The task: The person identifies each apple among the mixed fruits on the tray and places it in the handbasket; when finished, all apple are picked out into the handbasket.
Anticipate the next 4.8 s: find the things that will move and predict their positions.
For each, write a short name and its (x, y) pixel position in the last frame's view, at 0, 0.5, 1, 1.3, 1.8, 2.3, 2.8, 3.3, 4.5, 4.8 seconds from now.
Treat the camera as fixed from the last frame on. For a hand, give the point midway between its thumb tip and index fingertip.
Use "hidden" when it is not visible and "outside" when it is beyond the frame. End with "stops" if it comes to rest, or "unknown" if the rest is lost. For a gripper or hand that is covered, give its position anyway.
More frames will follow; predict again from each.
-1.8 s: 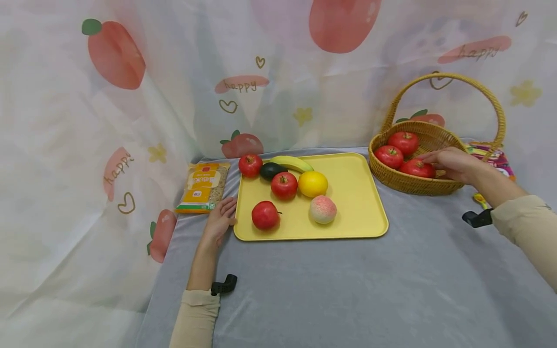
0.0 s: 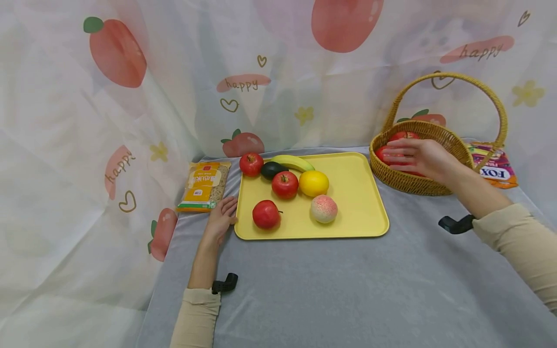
right hand: (403, 142) (386, 152) (374, 156) (366, 157) (354, 159) (341, 163) (329, 170) (317, 178) (297, 193) (294, 195)

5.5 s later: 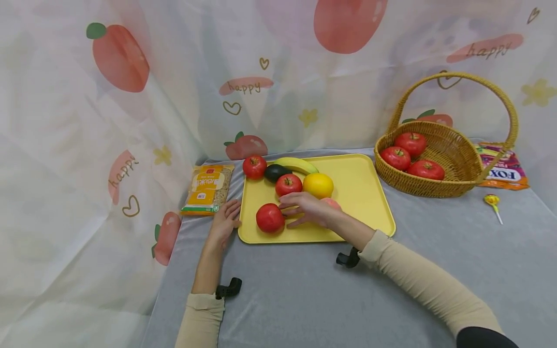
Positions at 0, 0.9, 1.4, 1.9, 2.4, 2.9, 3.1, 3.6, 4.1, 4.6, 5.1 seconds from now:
red apple: (270, 218) (270, 218) (269, 219) (268, 222) (266, 223) (269, 221) (270, 219) (275, 206) (280, 199) (295, 187) (318, 174)
right hand: (291, 201) (285, 206) (284, 209) (281, 213) (280, 215) (283, 212) (283, 210) (288, 199) (294, 191) (310, 181) (331, 167)

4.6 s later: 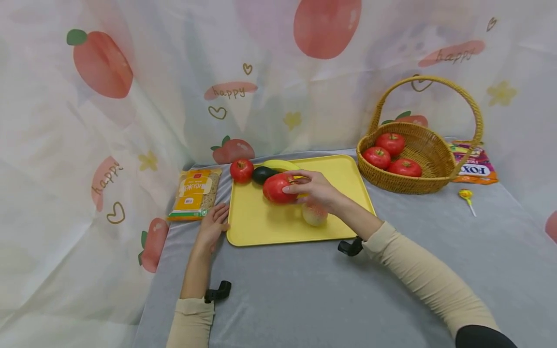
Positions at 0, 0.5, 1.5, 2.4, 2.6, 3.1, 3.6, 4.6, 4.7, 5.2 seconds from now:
red apple: (282, 189) (303, 175) (325, 160) (354, 145) (359, 143) (370, 142) (383, 137) (400, 140) (402, 141) (407, 145)
right hand: (295, 181) (315, 167) (337, 152) (363, 137) (368, 135) (379, 134) (391, 129) (405, 132) (406, 132) (411, 138)

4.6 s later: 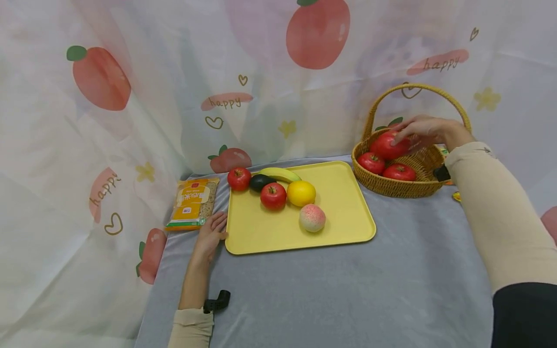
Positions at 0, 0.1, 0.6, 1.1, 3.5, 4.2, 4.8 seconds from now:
red apple: (393, 145) (394, 145) (400, 149) (403, 149) (412, 159) stops
right hand: (398, 137) (399, 137) (403, 143) (409, 143) (410, 135) (380, 123) (338, 140)

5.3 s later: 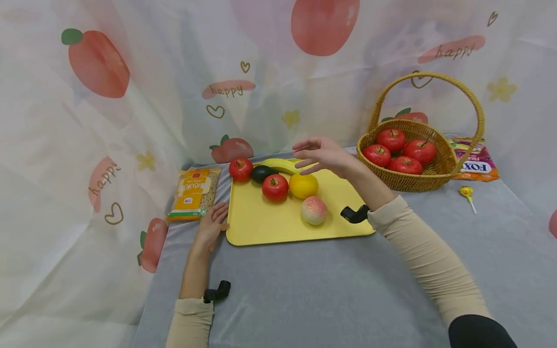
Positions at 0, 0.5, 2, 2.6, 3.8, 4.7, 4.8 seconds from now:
red apple: (275, 188) (275, 188) (272, 192) (265, 200) (262, 208) (259, 204) (260, 201)
right hand: (306, 151) (293, 165) (281, 178) (274, 189) (269, 197) (268, 193) (269, 190)

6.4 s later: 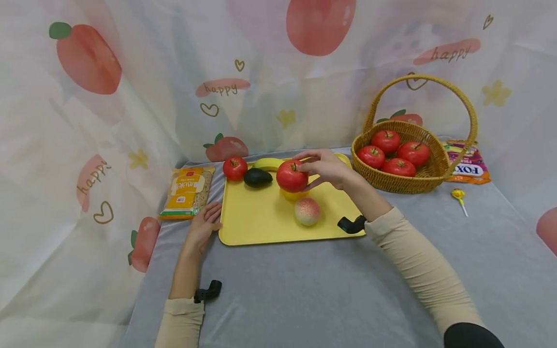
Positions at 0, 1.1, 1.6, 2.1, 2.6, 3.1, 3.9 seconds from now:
red apple: (292, 176) (319, 167) (333, 163) (341, 161) (348, 158) (356, 157) (377, 151)
right hand: (304, 165) (332, 156) (345, 151) (353, 149) (361, 147) (368, 146) (389, 138)

